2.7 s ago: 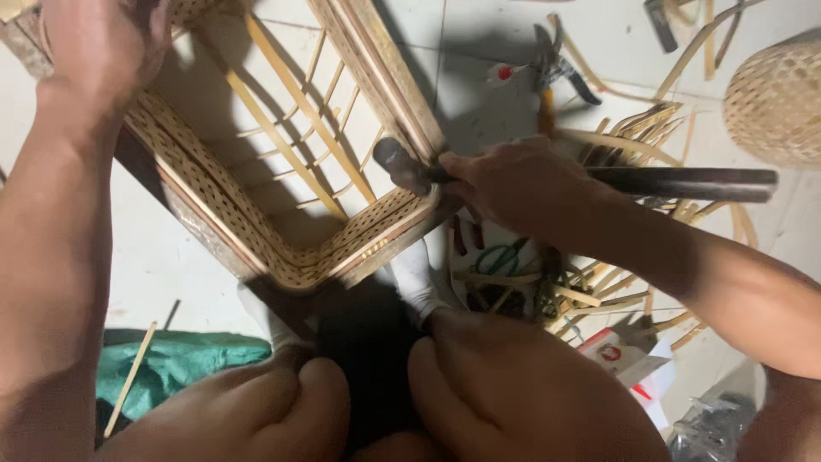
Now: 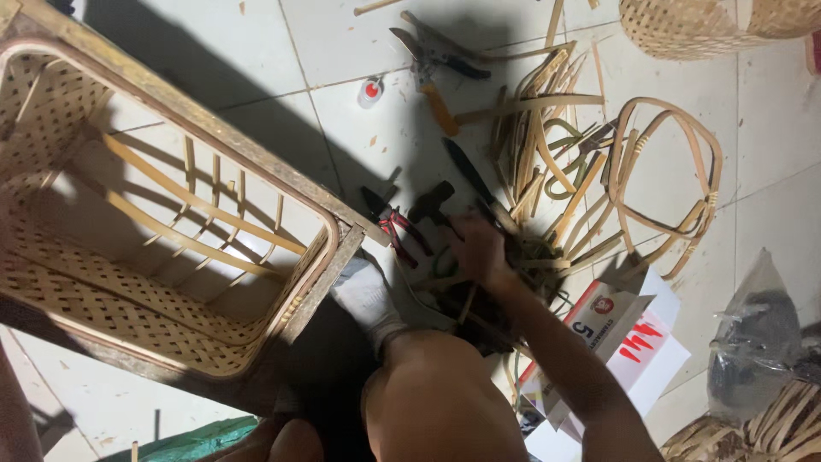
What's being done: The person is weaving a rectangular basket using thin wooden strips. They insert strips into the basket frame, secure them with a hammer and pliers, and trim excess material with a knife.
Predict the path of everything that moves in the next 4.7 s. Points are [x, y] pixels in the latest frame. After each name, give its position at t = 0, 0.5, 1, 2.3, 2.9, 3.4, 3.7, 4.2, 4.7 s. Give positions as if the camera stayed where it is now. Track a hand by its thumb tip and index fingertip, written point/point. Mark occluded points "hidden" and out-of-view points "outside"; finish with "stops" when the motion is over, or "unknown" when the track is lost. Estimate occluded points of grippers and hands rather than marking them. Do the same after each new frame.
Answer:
woven basket in wooden frame: hidden [163, 212] [167, 208] [178, 200] [187, 209] [208, 198] [202, 201] [197, 199] [188, 200]
thin bamboo strip: [128, 293] [128, 293] [128, 293] [107, 301] [65, 346] [65, 346] [65, 346] [65, 346] hidden
right hand: [450, 228]/[450, 216] [444, 178]/[448, 178] [452, 204]/[457, 199] [98, 281]/[110, 272] [195, 138]/[182, 155] [268, 123]/[237, 127] [265, 128]/[234, 133] [249, 133]/[218, 138] [269, 77]/[273, 64]

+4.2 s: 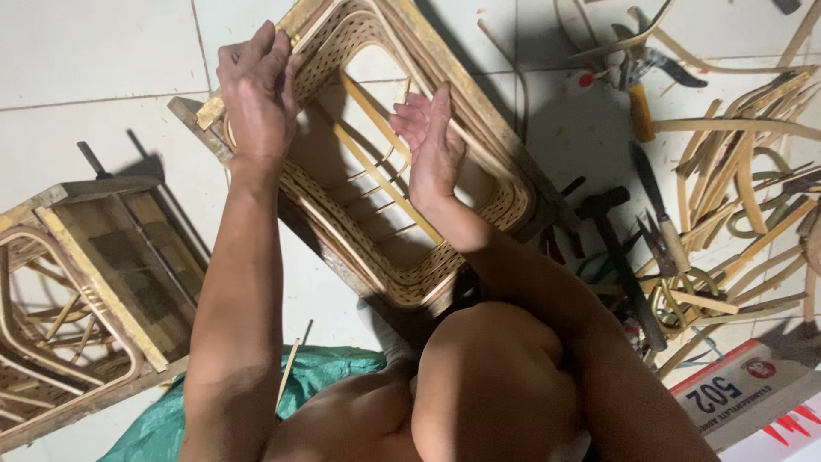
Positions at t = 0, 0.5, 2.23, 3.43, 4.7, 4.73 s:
woven basket in wooden frame: [378, 151] [367, 152] [350, 152] [369, 138] [399, 146] [397, 147]
pale curved bamboo strip: hidden outside [451, 110] [422, 93] [332, 110] [332, 110]
left hand: [292, 60]/[285, 36] [283, 63]/[267, 42] [261, 69]/[256, 65] [276, 71]/[270, 36] [362, 82]/[323, 42] [337, 76]/[286, 32]
right hand: [446, 98]/[408, 101] [473, 49]/[474, 39] [370, 27]/[379, 31] [345, 73]/[336, 29] [542, 192]/[558, 160] [555, 204]/[567, 182]

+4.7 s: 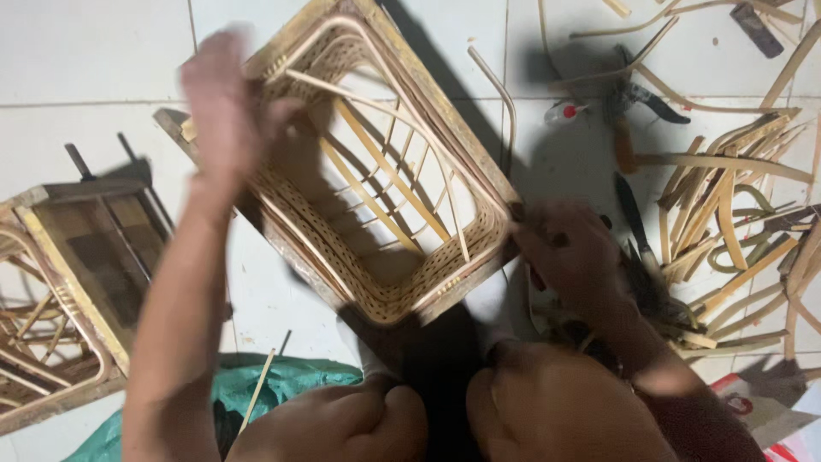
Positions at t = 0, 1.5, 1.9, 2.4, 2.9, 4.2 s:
woven basket in wooden frame: [363, 167] [333, 200] [341, 193] [331, 192] [298, 196] [318, 204]
ball-peen hammer: hidden [645, 183] [296, 305] [281, 305] [227, 267] [296, 343]
left hand: [307, 93]/[259, 46] [234, 260]/[204, 281] [231, 266]/[204, 273] [227, 271]/[197, 270] [213, 256]/[191, 263] [211, 244]/[190, 249]
right hand: [517, 236]/[531, 215] [618, 174]/[629, 171] [274, 238]/[259, 267] [238, 249]/[240, 275] [196, 276]/[185, 244] [260, 365]/[238, 323]

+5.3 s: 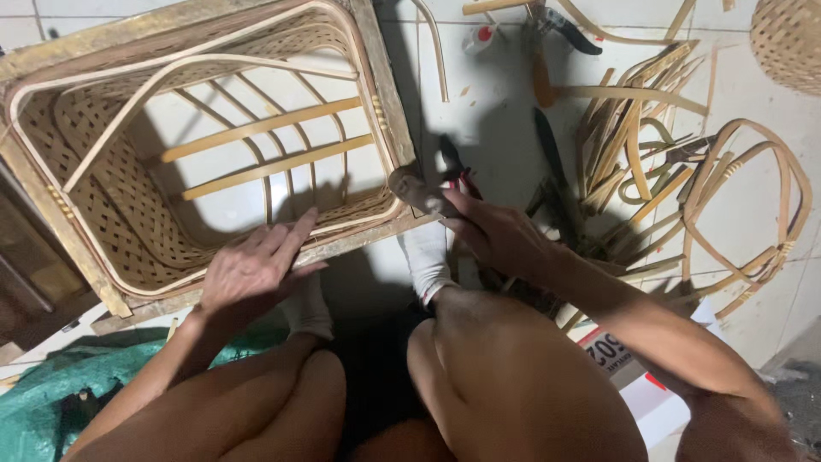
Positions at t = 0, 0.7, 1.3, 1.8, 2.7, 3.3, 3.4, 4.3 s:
woven basket in wooden frame: [212, 148] [224, 157] [225, 159] [214, 168] [229, 171] [196, 169] stops
ball-peen hammer: [488, 231] [461, 132] [520, 189] [520, 207] hidden hidden hidden hidden
red-handled pliers: [458, 173] [458, 173] [458, 173] [458, 173] [449, 124] [340, 124] [340, 120] [337, 112]
left hand: [321, 268]/[309, 212] [295, 255]/[299, 231] [277, 129]/[249, 83] [317, 66]/[265, 15] [317, 54]/outside [311, 57]/outside [312, 57]/outside [313, 56]/[269, 3]
right hand: [452, 227]/[447, 192] [424, 127]/[412, 101] [502, 182]/[511, 162] [495, 207]/[509, 188] [449, 208]/[443, 184] [331, 164]/[317, 148] [325, 158]/[310, 139] [317, 166]/[309, 148]

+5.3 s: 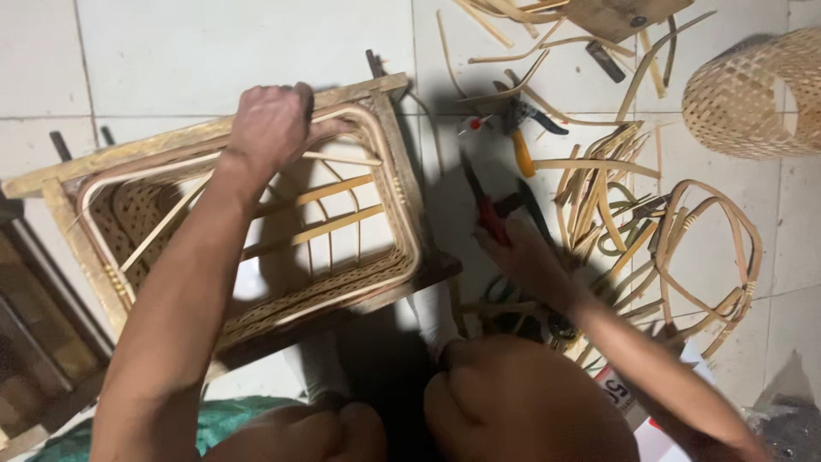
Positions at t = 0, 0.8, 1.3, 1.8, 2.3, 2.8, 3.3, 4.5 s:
woven basket in wooden frame: [254, 225] [279, 229] [277, 223] [242, 229] [231, 230] [230, 235] [239, 227] [261, 219]
ball-peen hammer: [539, 228] [539, 228] [539, 228] [539, 228] [539, 228] [539, 228] hidden [527, 244]
red-handled pliers: [485, 208] [466, 239] stops
yellow curved bamboo strip: [485, 23] [485, 23] [417, 68] [328, 126] [207, 207] [209, 230] [202, 253] [285, 205]
left hand: [348, 136]/[298, 117] [347, 141]/[297, 109] [349, 136]/[300, 108] [160, 292]/[79, 297] [135, 307]/[116, 307] [131, 314]/[84, 306] [130, 318]/[85, 297] [378, 313]/[374, 265]
right hand: [483, 244]/[493, 245] [445, 77]/[453, 74] unknown

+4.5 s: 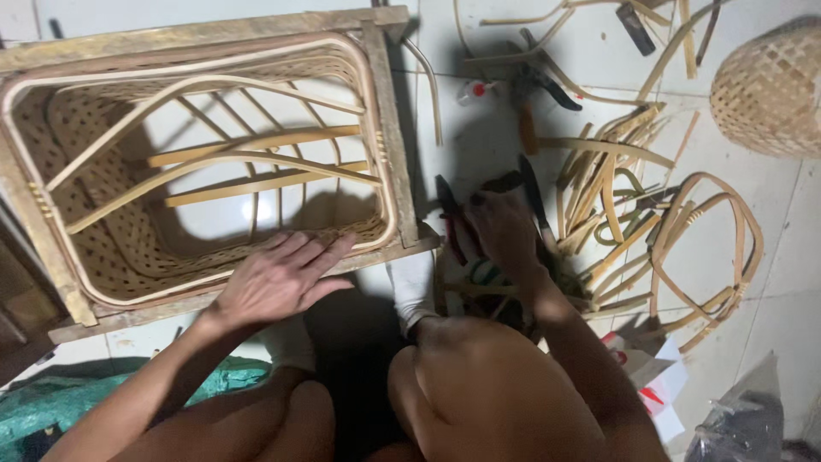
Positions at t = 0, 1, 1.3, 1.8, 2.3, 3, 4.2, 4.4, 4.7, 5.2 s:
woven basket in wooden frame: [212, 167] [205, 153] [209, 147] [205, 154] [211, 160] [197, 162] [207, 165] [207, 162] [200, 165] [226, 166]
ball-peen hammer: [516, 228] [482, 237] [471, 218] [474, 278] [475, 261] [504, 216] stops
left hand: [343, 285]/[343, 233] [337, 266]/[356, 231] [337, 268]/[355, 230] [339, 264]/[326, 221] [335, 259]/[330, 226] [241, 150]/[210, 104] [330, 61]/[281, 11] [329, 60]/[281, 8] [324, 61]/[282, 7] [331, 65]/[279, 45]
right hand: [473, 205]/[487, 191] [430, 221]/[430, 201] [430, 202]/[425, 185] [427, 267]/[419, 238] [440, 248]/[438, 234] [481, 206]/[495, 188] [452, 241]/[459, 217] [464, 216]/[471, 194] [522, 45]/[526, 46] outside

